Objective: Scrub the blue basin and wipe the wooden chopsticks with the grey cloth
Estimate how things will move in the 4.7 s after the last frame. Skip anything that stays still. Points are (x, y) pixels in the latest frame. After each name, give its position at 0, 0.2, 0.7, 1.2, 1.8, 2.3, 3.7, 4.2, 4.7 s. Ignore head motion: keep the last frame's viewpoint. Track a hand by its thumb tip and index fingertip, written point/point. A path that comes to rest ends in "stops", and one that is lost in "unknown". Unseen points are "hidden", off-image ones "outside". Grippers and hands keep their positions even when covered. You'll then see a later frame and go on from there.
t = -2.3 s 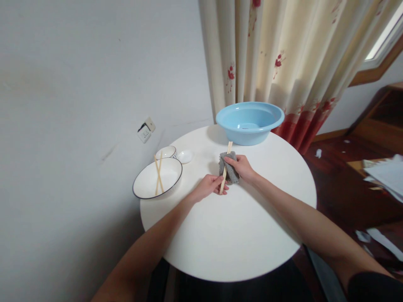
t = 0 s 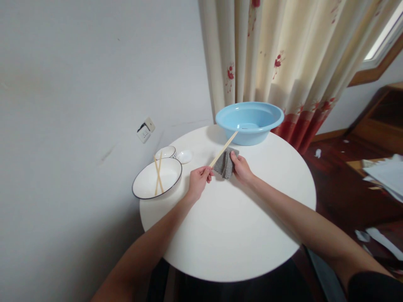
grey cloth: (225, 164) (225, 165) (235, 160) (255, 145) (262, 139) (261, 139) (258, 136) (254, 140) (247, 153)
pair of wooden chopsticks: (224, 149) (227, 155) (231, 159) (229, 161) (231, 110) (234, 118) hidden (237, 127) (237, 127)
left hand: (213, 166)/(215, 170) (217, 169)/(218, 173) (224, 176)/(223, 180) (221, 173)/(221, 178) (228, 125)/(231, 128) (234, 118)/(229, 115) unknown
right hand: (231, 151)/(226, 158) (227, 154)/(224, 161) (234, 147)/(233, 152) (258, 131)/(256, 135) (268, 126)/(266, 130) (266, 125)/(262, 131) (261, 122)/(257, 129) (256, 127)/(252, 133) (246, 140)/(244, 144)

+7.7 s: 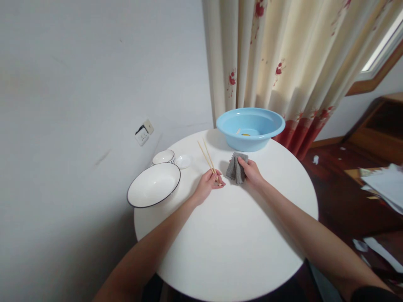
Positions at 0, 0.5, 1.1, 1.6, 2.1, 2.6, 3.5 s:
pair of wooden chopsticks: (209, 162) (228, 169) (233, 168) (233, 165) (231, 164) (231, 165) (232, 162)
left hand: (219, 171)/(219, 175) (231, 181)/(230, 184) (231, 185)/(230, 189) (228, 178)/(229, 184) (226, 175)/(227, 182) (229, 178)/(229, 183) (230, 178)/(229, 185)
right hand: (237, 157)/(234, 161) (237, 158)/(232, 165) (235, 160)/(232, 161) (239, 158)/(237, 162) (239, 157)/(236, 160) (234, 161)/(231, 164) (231, 164)/(230, 167)

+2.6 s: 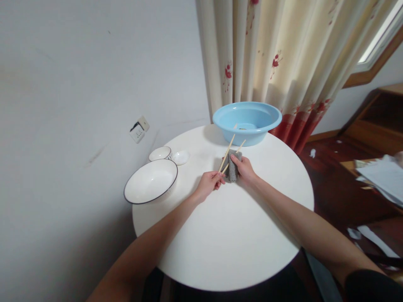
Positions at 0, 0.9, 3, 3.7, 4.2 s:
grey cloth: (232, 166) (228, 167) hidden (239, 158) (244, 156)

